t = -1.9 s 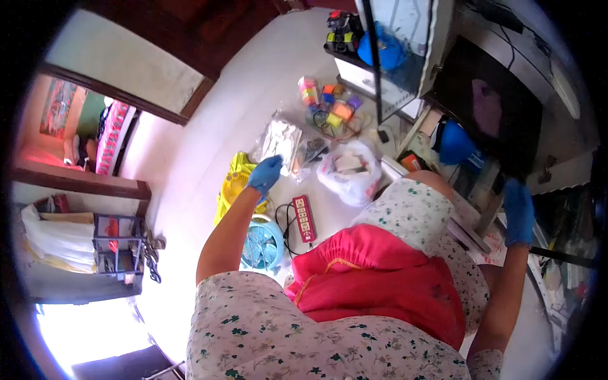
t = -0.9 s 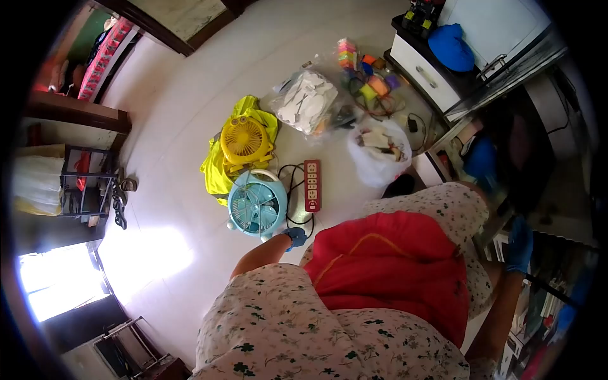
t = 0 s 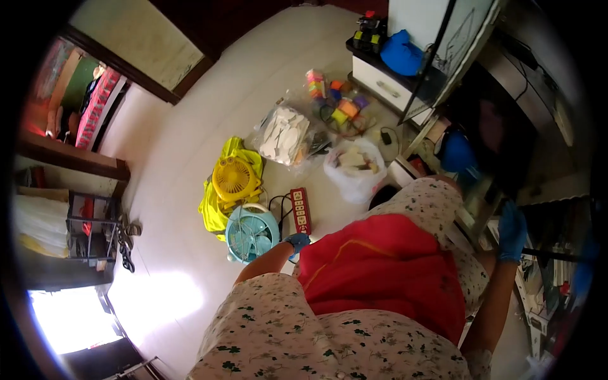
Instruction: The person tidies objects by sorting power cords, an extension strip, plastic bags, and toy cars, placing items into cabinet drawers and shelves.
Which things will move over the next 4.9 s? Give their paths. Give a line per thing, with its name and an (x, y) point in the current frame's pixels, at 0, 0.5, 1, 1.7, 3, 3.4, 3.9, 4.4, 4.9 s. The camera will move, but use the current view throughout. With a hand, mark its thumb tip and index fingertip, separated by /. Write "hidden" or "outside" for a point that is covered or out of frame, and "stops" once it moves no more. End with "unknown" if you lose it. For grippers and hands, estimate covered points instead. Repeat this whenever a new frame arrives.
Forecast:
clear plastic bag of white flat pieces: (284, 135) (284, 135) (284, 135) (284, 135) (284, 135) (282, 136) (256, 128) (394, 143) (507, 228)
left hand: (308, 243)/(308, 243) (321, 240)/(319, 242) (317, 242)/(316, 241) (321, 240)/(321, 243) (276, 163)/(280, 172) (280, 148)/(291, 153) (249, 151)/(261, 148) (343, 177)/(351, 161) (490, 217)/(494, 154)
right hand: (521, 212)/(512, 203) (522, 213)/(513, 203) (522, 213)/(515, 203) (524, 215)/(517, 204) (517, 224)/(509, 214) (515, 211)/(505, 204) (512, 198)/(500, 189) (460, 231)/(451, 204) (533, 265)/(534, 249)

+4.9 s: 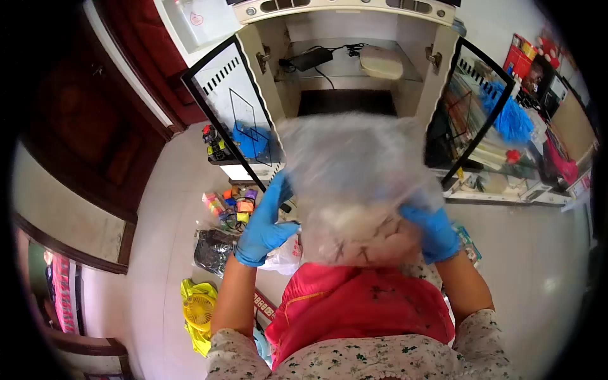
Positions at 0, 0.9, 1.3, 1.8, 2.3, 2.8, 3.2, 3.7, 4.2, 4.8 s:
clear plastic bag of white flat pieces: (359, 204) (335, 267) (327, 272) (325, 243) (366, 204) (369, 184) (375, 180) (357, 176) (356, 167) (360, 181)
blue cap: (337, 174) (337, 174) (337, 174) (337, 174) (337, 174) (337, 174) (341, 183) (306, 182) (334, 183) (351, 181)
left hand: (302, 222)/(289, 176) (307, 277)/(309, 236) (293, 264)/(304, 256) (295, 258)/(292, 246) (340, 201)/(351, 202) (332, 183)/(334, 186) (341, 179)/(333, 179) (302, 181)/(296, 180) (327, 182)/(328, 182) (346, 170)/(347, 170)
right hand: (403, 206)/(395, 194) (354, 243)/(354, 215) (361, 269)/(342, 253) (364, 228)/(356, 231) (410, 194)/(383, 193) (384, 196)/(383, 195) (395, 187)/(392, 189) (372, 180)/(370, 183) (347, 178)/(349, 183) (393, 182)/(386, 188)

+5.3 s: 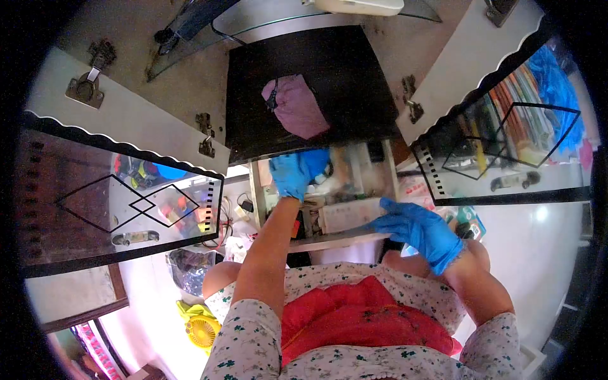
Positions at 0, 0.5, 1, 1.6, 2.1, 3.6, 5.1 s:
cream plastic case: (359, 5) (359, 5) (359, 5) (359, 5) outside (371, 169) (371, 167)
black power adapter with cable: (197, 16) (197, 16) (197, 16) (197, 16) (197, 16) (197, 16) (218, 23)
left hand: (306, 160)/(293, 149) (332, 159)/(314, 137) (285, 207)/(268, 173) (306, 18)/(294, 32) outside/(342, 5) (363, 183)/(360, 185) (238, 43)/(207, 23)
right hand: (406, 207)/(383, 205) (403, 195)/(382, 193) (386, 202)/(366, 196) (409, 180)/(386, 173) (440, 168)/(423, 160) (457, 179)/(434, 169) (425, 176)/(403, 173)

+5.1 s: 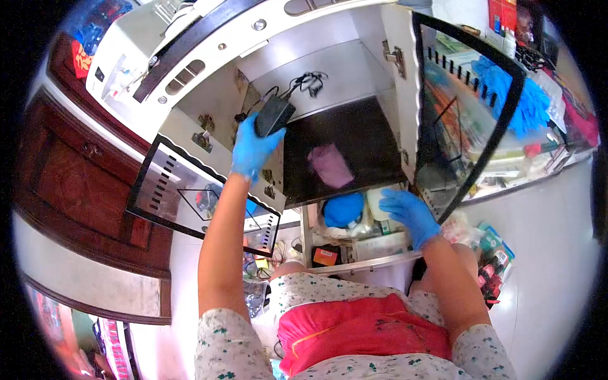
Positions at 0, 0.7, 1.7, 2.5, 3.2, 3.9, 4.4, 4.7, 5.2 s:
black power adapter with cable: (273, 115) (175, 255) (216, 272) (352, 268) (354, 289) (381, 218) (376, 207) (363, 202) (363, 203)
left hand: (284, 127)/(267, 114) (188, 286)/(119, 237) (213, 286)/(217, 251) (351, 289)/(315, 256) (344, 269)/(351, 261) (376, 218)/(360, 204) (380, 212)/(379, 203) (369, 219)/(365, 205) (278, 144)/(276, 127)
right hand: (399, 192)/(388, 194) (368, 233)/(311, 215) (410, 236)/(385, 209) (341, 277)/(344, 247) (354, 282)/(350, 273) (385, 202)/(384, 202) (376, 205)/(384, 192) (363, 205)/(368, 197) (364, 230)/(365, 213)

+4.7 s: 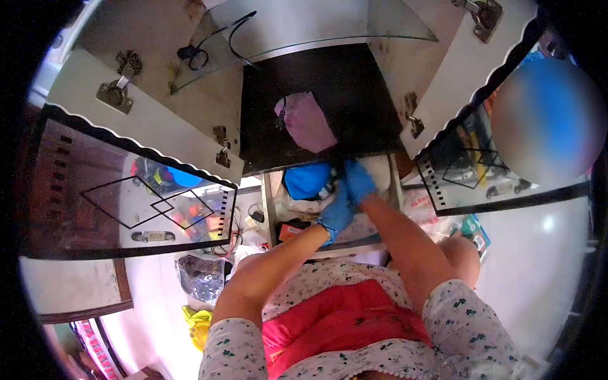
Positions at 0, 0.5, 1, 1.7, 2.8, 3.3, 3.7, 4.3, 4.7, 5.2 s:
black power cord: (222, 40) (222, 40) (233, 52) (267, 362) (298, 363) (293, 358) (285, 352) (292, 332) (330, 339) (331, 277)
left hand: (352, 196)/(347, 178) (243, 94)/(244, 64) (207, 79)/(228, 43) (267, 373)/(273, 334) (307, 355)/(313, 343) (300, 363)/(308, 351) (270, 351)/(281, 350) (290, 332)/(276, 309) (323, 329)/(323, 313) (340, 276)/(325, 248)
right hand: (345, 177)/(350, 166) (356, 219)/(355, 194) (377, 234)/(373, 207) (359, 366)/(323, 339) (329, 374)/(318, 350) (352, 339)/(332, 302) (330, 340)/(307, 332) (341, 333)/(305, 318) (339, 352)/(314, 327) (333, 297)/(331, 272)

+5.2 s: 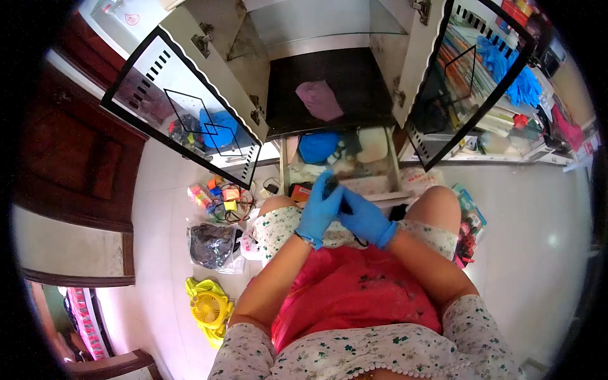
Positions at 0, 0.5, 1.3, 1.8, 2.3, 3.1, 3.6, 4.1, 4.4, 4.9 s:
black power cord: (335, 190) (361, 153) (365, 135) (368, 137) (365, 140) (360, 146) stops
red and black cables: (231, 207) (231, 207) (231, 207) (231, 207) (231, 207) (231, 207) (231, 204) (213, 219) (168, 240) (102, 244)
left hand: (342, 189)/(331, 168) (353, 158)/(346, 153) (366, 168)/(371, 165) (363, 167)/(367, 166) (352, 151)/(359, 146) (234, 238)/(235, 235) (242, 216)/(238, 208) (202, 214)/(204, 212) (147, 231)/(153, 228) (70, 246)/(71, 236)
right hand: (336, 213)/(335, 192) (366, 170)/(371, 154) (365, 149)/(366, 136) (369, 156)/(366, 141) (367, 141)/(361, 137) (380, 157)/(371, 139) (364, 168)/(353, 153) (358, 171)/(347, 155) (352, 172)/(340, 155) (323, 179)/(307, 154)

